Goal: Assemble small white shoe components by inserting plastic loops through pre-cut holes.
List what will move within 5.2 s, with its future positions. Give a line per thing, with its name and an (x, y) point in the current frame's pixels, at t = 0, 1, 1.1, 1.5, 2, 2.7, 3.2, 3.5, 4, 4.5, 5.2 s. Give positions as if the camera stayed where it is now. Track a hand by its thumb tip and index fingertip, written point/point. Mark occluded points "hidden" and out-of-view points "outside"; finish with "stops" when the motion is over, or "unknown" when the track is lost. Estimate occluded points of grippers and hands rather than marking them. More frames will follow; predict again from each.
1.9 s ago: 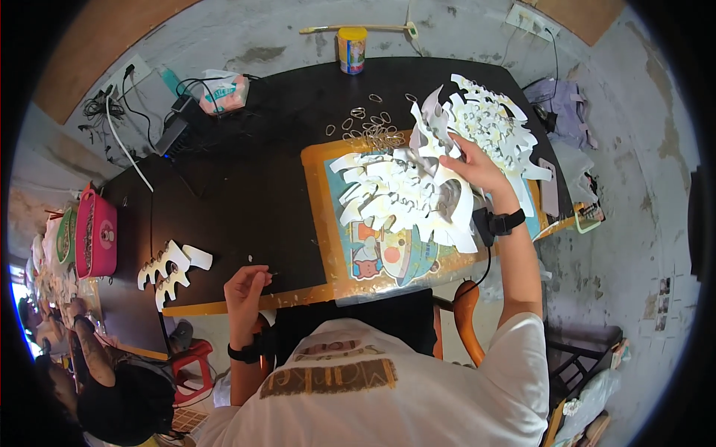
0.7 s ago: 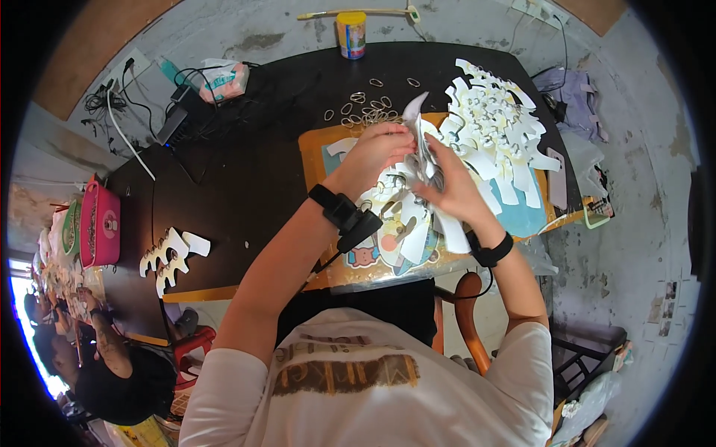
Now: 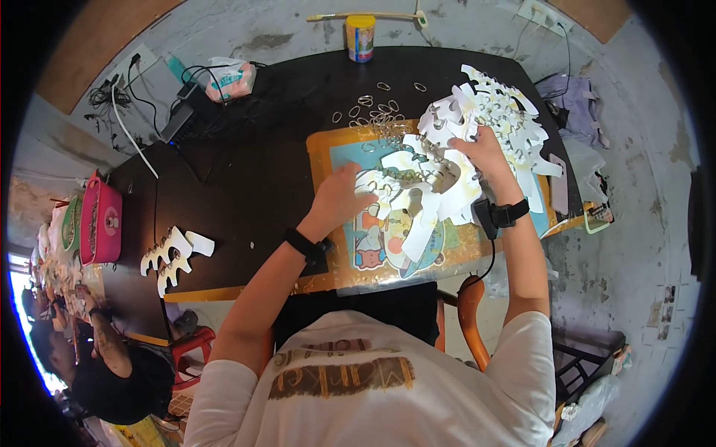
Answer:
bunch of white shoe strips with loops: (451, 125) (524, 98) (483, 99) (471, 125) (451, 136) stops
white notched shoe strip with loops: (392, 190) (389, 185) (394, 184) (385, 188) (385, 186) (378, 189) (376, 191) (378, 191) (379, 212) (343, 228) (331, 230)
white notched shoe strip with loops: hidden hidden hidden hidden hidden hidden (409, 179) (409, 179) (409, 188) (456, 190) (439, 190)
left hand: (368, 190)/(359, 171) (358, 168)/(352, 161) (363, 167)/(357, 160) (355, 168)/(353, 165) (352, 169)/(356, 164) (347, 184)/(350, 179) (342, 179)/(344, 175) (343, 188)/(347, 181) (346, 222)/(355, 214) (294, 224)/(298, 210) (292, 232)/(294, 217)
right hand: (453, 141)/(460, 130) (518, 116)/(532, 100) (490, 125)/(498, 98) (476, 147)/(476, 109) (459, 128)/(475, 121) (410, 205)/(410, 172) (503, 155)/(504, 129) (472, 169)/(475, 140) (426, 215)/(430, 209) (507, 177)/(506, 178) (381, 220)/(383, 205)

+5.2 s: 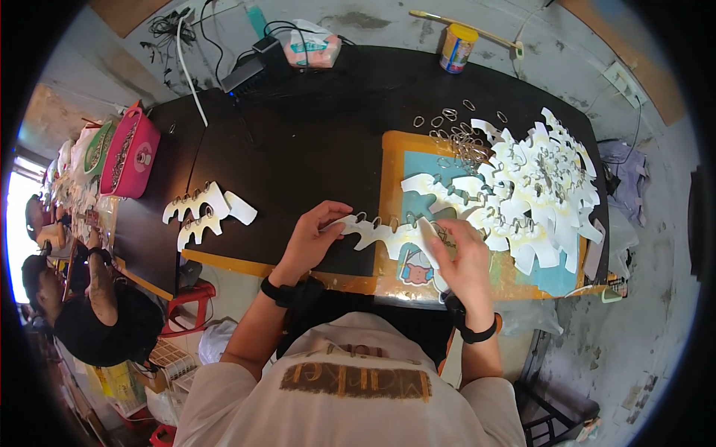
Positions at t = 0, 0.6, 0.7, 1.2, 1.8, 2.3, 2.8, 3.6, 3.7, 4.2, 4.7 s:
white notched shoe strip with loops: (386, 235) (362, 252) (360, 263) (427, 279) (528, 179) hidden hidden hidden hidden hidden hidden
white notched shoe strip with four loops: (205, 222) (205, 222) (205, 222) (205, 222) (205, 222) (205, 222) (208, 224) (252, 231) (277, 237) (309, 244) (309, 244)
left hand: (343, 224)/(350, 209) (345, 251)/(350, 234) (343, 261)/(347, 240) (345, 263)/(350, 261) (318, 247)/(314, 276) (295, 240)/(299, 260) (282, 225)/(278, 220) (344, 237)/(335, 232) (373, 254)/(364, 244) (402, 281)/(398, 272) (353, 284)/(356, 278)
right hand: (439, 239)/(445, 225) (378, 254)/(379, 247) (377, 265)/(378, 258) (434, 298)/(449, 270) (536, 171)/(554, 157) (477, 223)/(478, 221) (426, 250)/(432, 256) (418, 250)/(420, 246) (416, 248)/(417, 247) (427, 255)/(426, 262) (395, 292)/(369, 271)

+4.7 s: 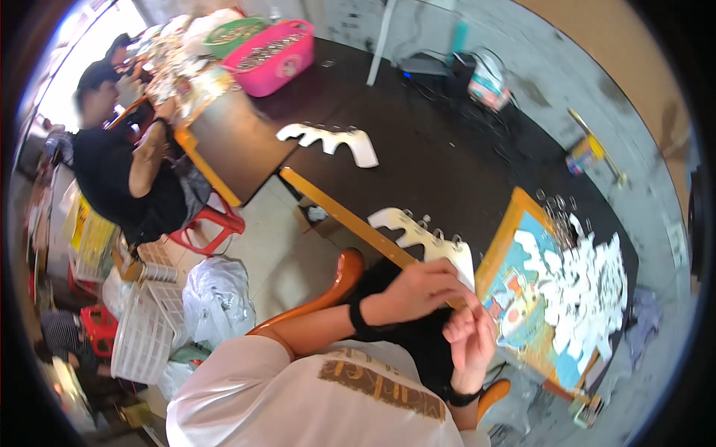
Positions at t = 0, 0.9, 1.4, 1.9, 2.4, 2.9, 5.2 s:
white notched shoe strip with four loops: (425, 236) (425, 236) (430, 244) (433, 249) (437, 254) (443, 265) (439, 262)
left hand: (457, 293)/(464, 289) (324, 211)/(327, 231) (374, 241)/(378, 239) (445, 287)/(447, 278) (438, 290)/(439, 274) (447, 314)/(450, 299) (453, 280)/(469, 278)
right hand: (488, 315)/(466, 289) (483, 313)/(463, 302) (474, 285)/(484, 272) (443, 307)/(459, 280) (457, 289)/(462, 278) (471, 289)/(473, 286) (465, 311)/(462, 298)

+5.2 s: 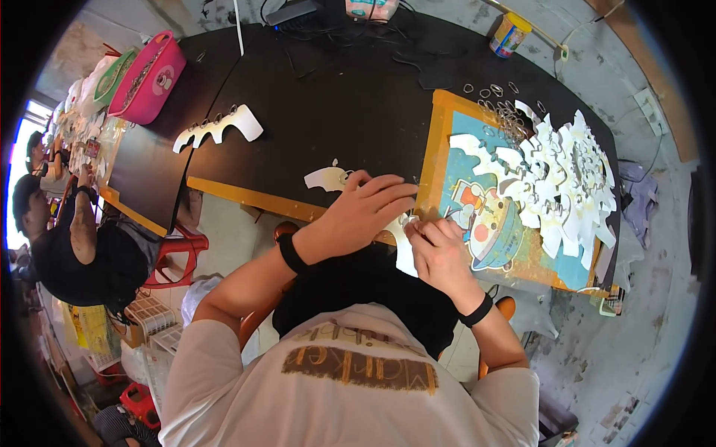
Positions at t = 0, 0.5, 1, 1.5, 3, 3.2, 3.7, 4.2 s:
white notched shoe strip with four loops: (369, 201) (366, 199) (363, 198) (362, 196) (402, 247) (398, 202) (405, 237) (395, 242)
left hand: (390, 215)/(407, 207) (397, 223)/(418, 211) (396, 219)/(417, 211) (390, 222)/(395, 217) (398, 251)/(392, 249) (393, 210)/(380, 185) (419, 242)/(424, 237) (407, 262)/(416, 242)
right hand: (420, 243)/(411, 230) (420, 243)/(410, 227) (420, 244)/(407, 228) (416, 242)/(406, 211) (424, 237)/(421, 242) (436, 219)/(429, 221) (439, 238)/(437, 240) (437, 226)/(429, 235)

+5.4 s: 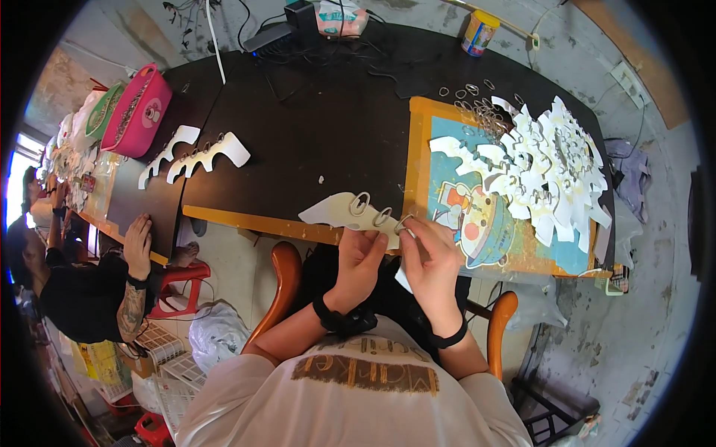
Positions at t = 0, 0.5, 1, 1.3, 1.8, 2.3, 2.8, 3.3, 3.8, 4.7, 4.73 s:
white notched shoe strip with four loops: (371, 220) (369, 229) (384, 235) (388, 235) (389, 235) (387, 236) (386, 236) (386, 234) (386, 237) (395, 247) (393, 247)
left hand: (389, 240)/(377, 207) (362, 236)/(352, 212) (386, 230)/(395, 221) (386, 233)/(389, 232) (382, 232)/(393, 232) (380, 236)/(392, 232) (376, 235)/(386, 229) (371, 243)/(385, 232) (369, 247)/(389, 237) (402, 238)/(412, 232) (402, 239)/(411, 233)
right hand: (409, 232)/(411, 225) (402, 225)/(400, 223) (407, 236)/(404, 232) (416, 238)/(408, 229) (418, 246)/(411, 236) (414, 258)/(405, 243) (401, 257)/(401, 242) (400, 259)/(402, 243) (399, 255)/(401, 239) (412, 246)/(415, 229) (412, 247)/(416, 229)

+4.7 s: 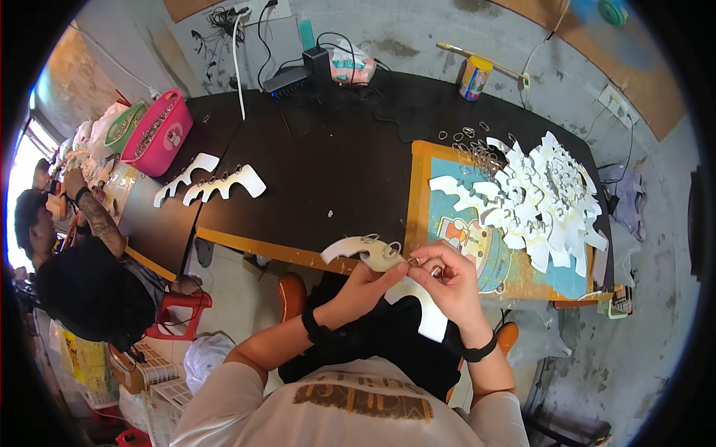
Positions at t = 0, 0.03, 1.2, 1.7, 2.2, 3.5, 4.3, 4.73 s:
white notched shoe strip with four loops: (396, 273) (394, 272) (396, 289) (394, 280) (392, 271) (387, 253) (386, 247) (391, 253)
left hand: (403, 264)/(412, 259) (403, 264)/(411, 260) (398, 293)/(407, 290) (398, 282)/(404, 282) (407, 287)/(409, 282) (380, 254)/(389, 245) (386, 250)/(384, 245) (393, 268)/(388, 241)
right hand: (412, 271)/(415, 255) (412, 272)/(416, 255) (416, 275)/(410, 284) (408, 288)/(410, 287) (417, 280)/(413, 268) (415, 269)/(413, 240) (401, 258)/(402, 251) (416, 260)/(418, 255)

